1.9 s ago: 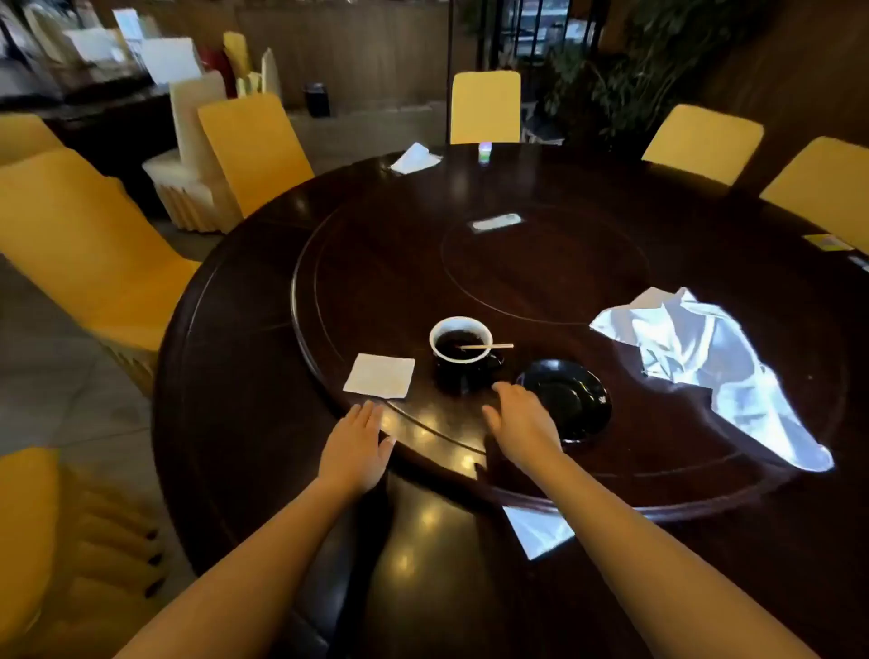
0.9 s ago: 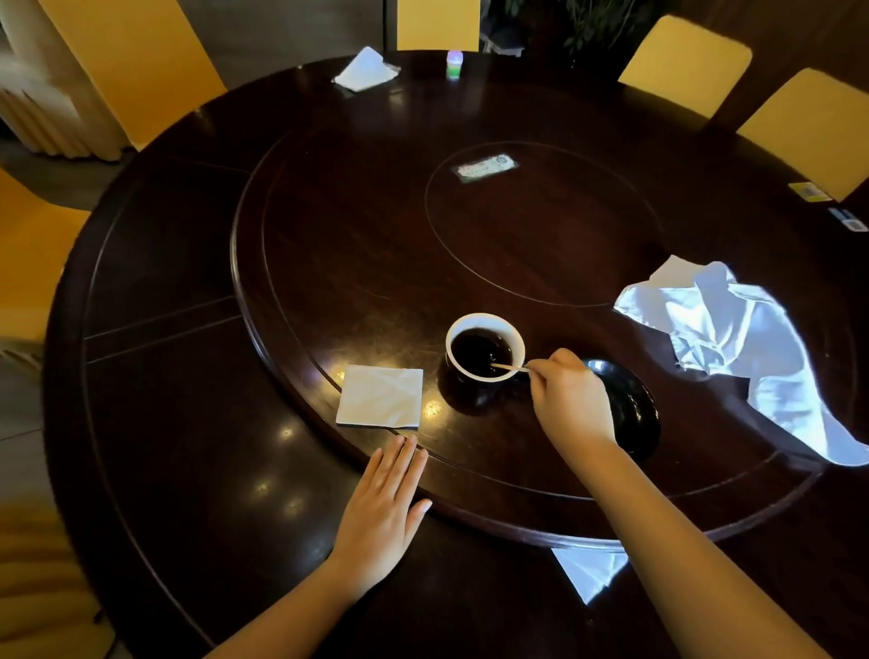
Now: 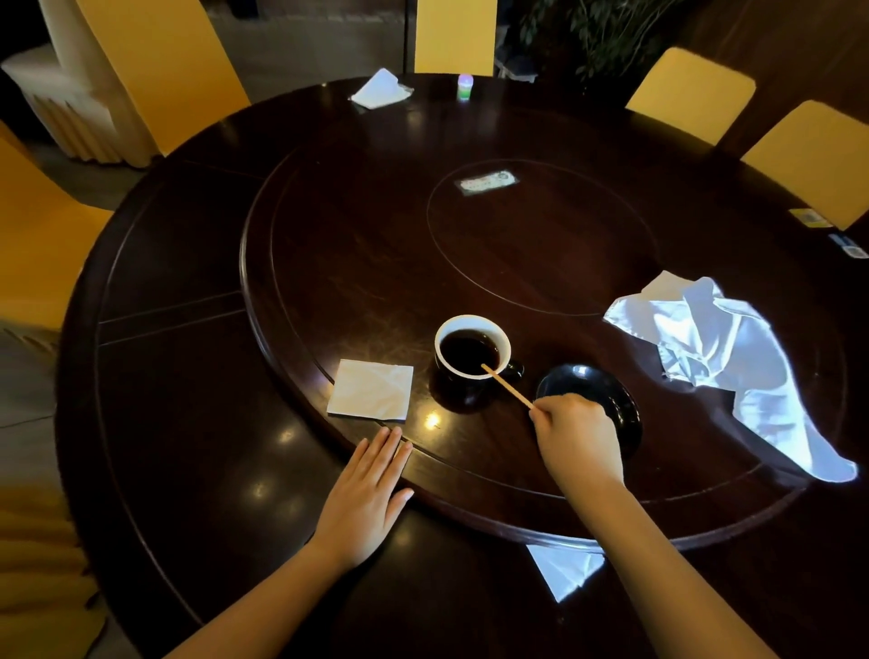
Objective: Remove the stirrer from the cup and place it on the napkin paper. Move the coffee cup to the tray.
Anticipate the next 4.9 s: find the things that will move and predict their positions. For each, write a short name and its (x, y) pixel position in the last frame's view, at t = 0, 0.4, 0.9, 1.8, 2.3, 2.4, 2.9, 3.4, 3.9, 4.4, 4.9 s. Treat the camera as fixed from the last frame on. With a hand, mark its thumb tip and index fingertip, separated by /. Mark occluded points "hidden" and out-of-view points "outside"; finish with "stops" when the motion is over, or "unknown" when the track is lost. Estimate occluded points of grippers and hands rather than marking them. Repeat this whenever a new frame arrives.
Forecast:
wooden stirrer: (512, 389) (424, 406) (378, 409) (378, 419) stops
black coffee cup with white interior: (471, 359) (471, 359) (471, 359) (471, 359) (471, 359) (471, 359) (471, 359) (470, 358) (471, 357) (556, 367) (593, 411)
left hand: (411, 483)/(404, 448) (386, 486)/(377, 456) (356, 481)/(360, 447) (333, 493)/(356, 445) (431, 471)/(433, 442) (468, 475)/(467, 448) (522, 454)/(511, 432) (510, 468)/(490, 439) (509, 469)/(493, 435) (509, 468)/(490, 435) (511, 468)/(486, 438)
right hand: (535, 403)/(533, 415) (443, 442)/(432, 445) (388, 428)/(395, 436) (401, 446)/(414, 430) (498, 493)/(498, 468) (528, 495)/(527, 477) (606, 429)/(601, 414) (512, 373)/(512, 360) (509, 366)/(514, 376) (604, 381)/(606, 392) (642, 426)/(646, 437)

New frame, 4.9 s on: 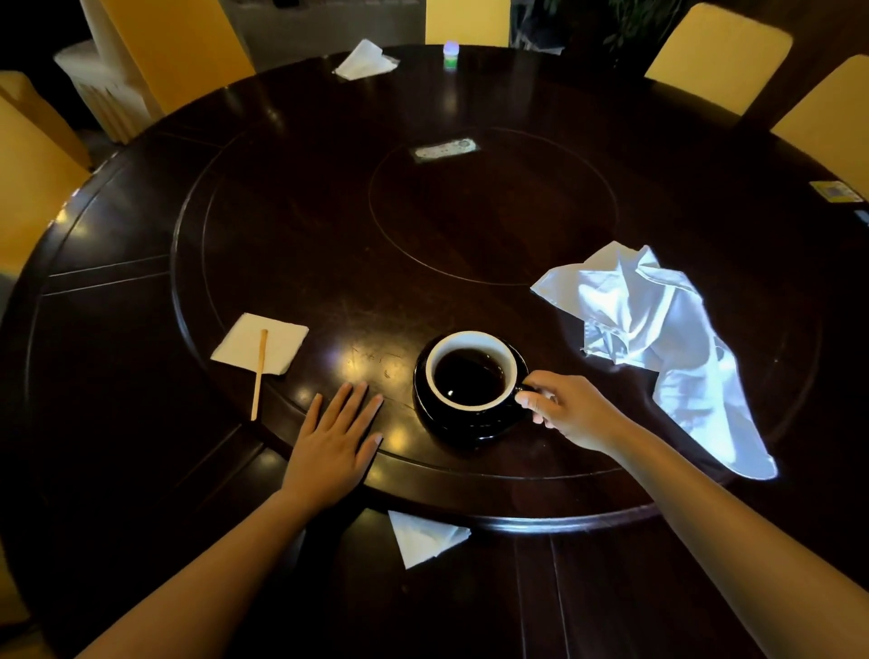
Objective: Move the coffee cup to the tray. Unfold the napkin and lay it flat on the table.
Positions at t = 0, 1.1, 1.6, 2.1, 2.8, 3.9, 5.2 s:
white cloth napkin: (653, 323) (653, 323) (653, 323) (648, 322) (634, 378) (780, 334) (725, 288)
left hand: (379, 429)/(372, 400) (415, 457)/(395, 400) (419, 460)/(398, 437) (622, 437)/(618, 393) (626, 368)/(629, 369) (807, 186)/(798, 177) (689, 204)/(684, 190)
right hand: (518, 395)/(520, 407) (525, 385)/(522, 381) (572, 402)/(584, 384) (678, 388)/(714, 361) (697, 353)/(700, 339) (828, 222)/(821, 206) outside

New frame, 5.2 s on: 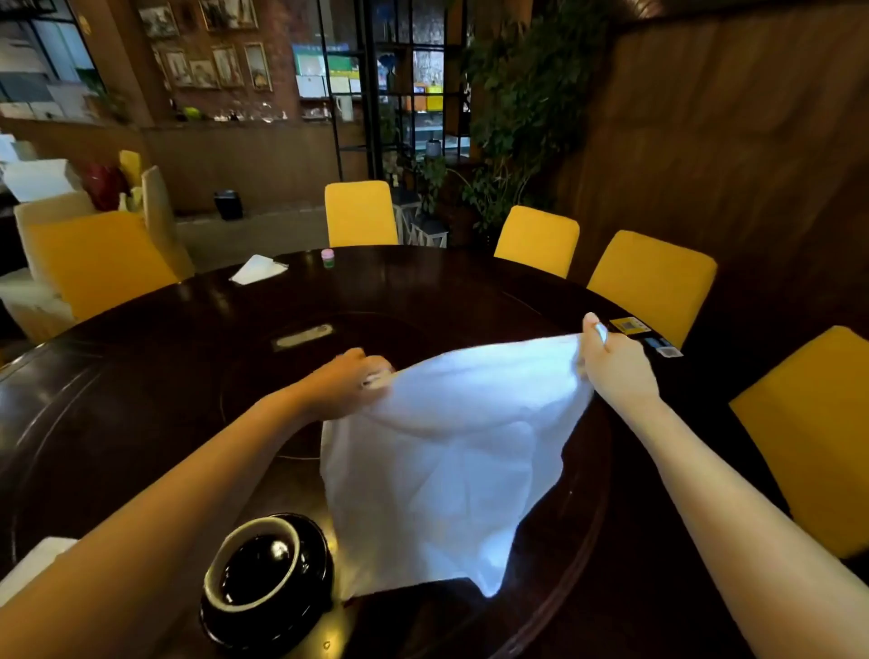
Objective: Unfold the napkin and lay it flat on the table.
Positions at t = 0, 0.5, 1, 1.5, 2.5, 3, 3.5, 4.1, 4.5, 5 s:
white cloth napkin: (437, 455) (428, 297) (444, 469) (455, 498) (462, 494) (460, 482) (461, 479) (461, 479) (460, 487) (461, 491)
left hand: (390, 394)/(393, 381) (344, 259)/(345, 240) (416, 566)/(415, 557) (394, 651)/(400, 641) (446, 506)/(430, 481) (447, 504)/(430, 481) (419, 454)/(407, 432) (395, 443)/(373, 425) (351, 430)/(339, 418) (399, 438)/(387, 416)
right hand: (593, 313)/(588, 360) (580, 225)/(545, 238) (570, 478)/(568, 472) (609, 550)/(583, 533) (531, 402)/(532, 418) (498, 391)/(487, 396) (457, 398)/(461, 379) (518, 413)/(525, 392) (458, 454)/(458, 428) (452, 449)/(455, 429)

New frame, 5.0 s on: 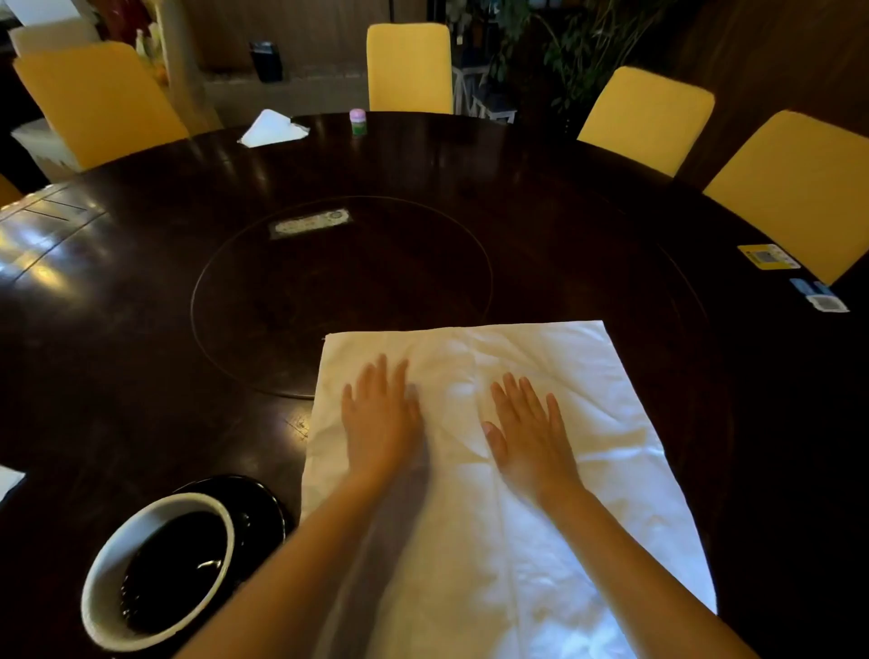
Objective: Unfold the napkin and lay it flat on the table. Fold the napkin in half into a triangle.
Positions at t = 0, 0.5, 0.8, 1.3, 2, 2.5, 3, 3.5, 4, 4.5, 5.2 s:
white cloth napkin: (489, 462) (489, 462) (489, 462) (489, 462) (489, 462) (494, 486) (501, 583) (468, 566) (427, 523) (425, 534) (405, 543)
left hand: (411, 387)/(398, 351) (389, 426)/(361, 386) (378, 429)/(353, 392) (427, 580)/(412, 538) (380, 621)/(363, 573) outside outside (384, 624)/(400, 633) (299, 635)/(309, 601) outside/(299, 623) outside/(267, 652)
right hand: (486, 415)/(494, 380) (588, 462)/(594, 419) (618, 486)/(630, 433) (459, 602)/(463, 550) outside/(641, 609) outside/(695, 643) outside (429, 446)/(437, 440) (332, 393)/(340, 394) (341, 385)/(355, 389) (385, 612)/(394, 569)

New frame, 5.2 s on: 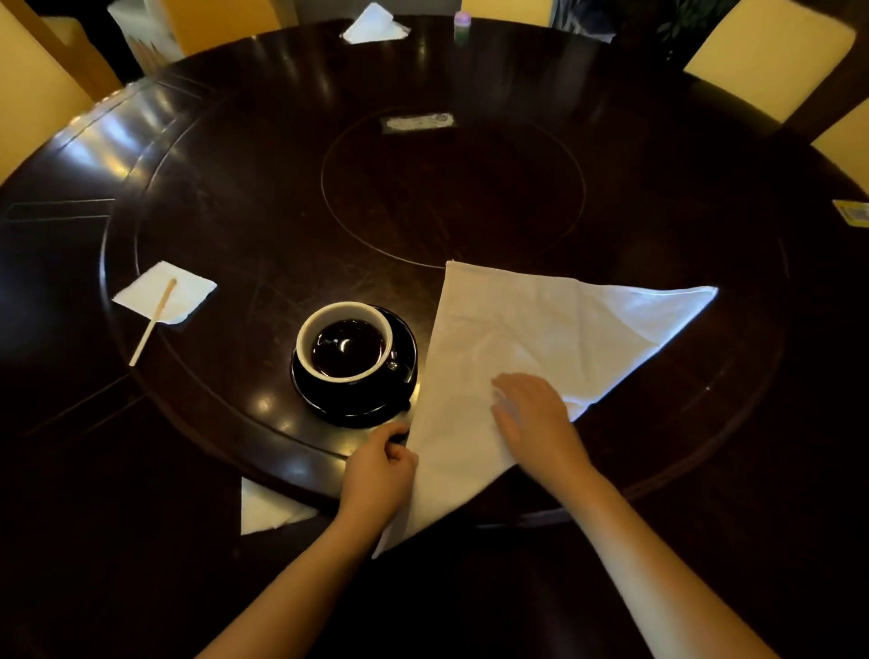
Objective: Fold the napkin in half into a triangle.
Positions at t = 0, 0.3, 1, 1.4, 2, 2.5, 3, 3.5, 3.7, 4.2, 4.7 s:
white cloth napkin: (516, 360) (508, 363) (516, 387) (525, 415) (546, 465) (533, 466) (541, 443) (574, 456) (582, 458) (578, 454) (591, 457)
left hand: (401, 447)/(403, 420) (406, 498)/(372, 469) (408, 561)/(407, 543) (458, 620)/(473, 560) (481, 587)/(465, 576) (427, 602)/(423, 606) (460, 380)/(470, 396) (456, 395)/(455, 377) (455, 423)/(454, 421) (471, 419)/(457, 397) (479, 438)/(478, 430)
right hand: (494, 404)/(494, 388) (464, 482)/(460, 430) (469, 519)/(449, 485) (487, 533)/(459, 522) (555, 563)/(562, 571) (594, 486)/(572, 426) (549, 568)/(559, 546) (636, 506)/(642, 504) (659, 502)/(654, 507) (648, 513)/(676, 516) (688, 498)/(691, 522)

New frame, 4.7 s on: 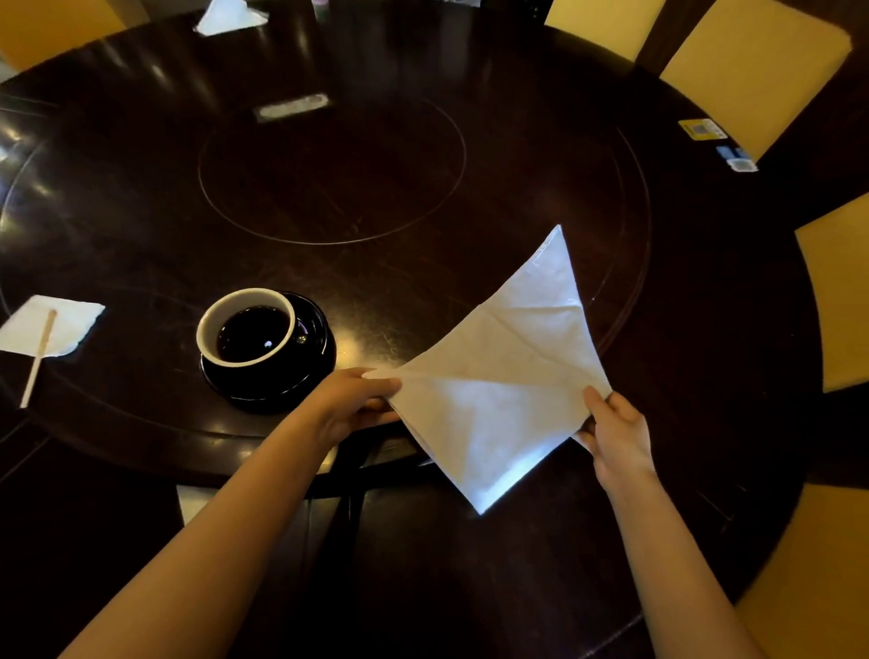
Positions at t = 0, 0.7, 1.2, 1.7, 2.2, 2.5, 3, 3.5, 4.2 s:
white cloth napkin: (500, 378) (483, 332) (479, 326) (479, 326) (489, 324) (483, 318) (456, 337) (451, 334) (448, 335)
left hand: (399, 387)/(399, 381) (417, 274)/(407, 243) (427, 336)/(411, 302) (428, 335)/(408, 300) (468, 350)/(460, 310) (484, 308)/(464, 276) (422, 265)/(409, 251) (394, 266)/(395, 257) (380, 281)/(369, 255)
right hand: (584, 391)/(588, 408) (540, 360)/(558, 342) (482, 364)/(487, 325) (580, 313)/(610, 290) (604, 286)/(604, 291) (563, 243)/(564, 243) (528, 363)/(535, 338) (537, 384)/(536, 379) (538, 389)/(536, 379)

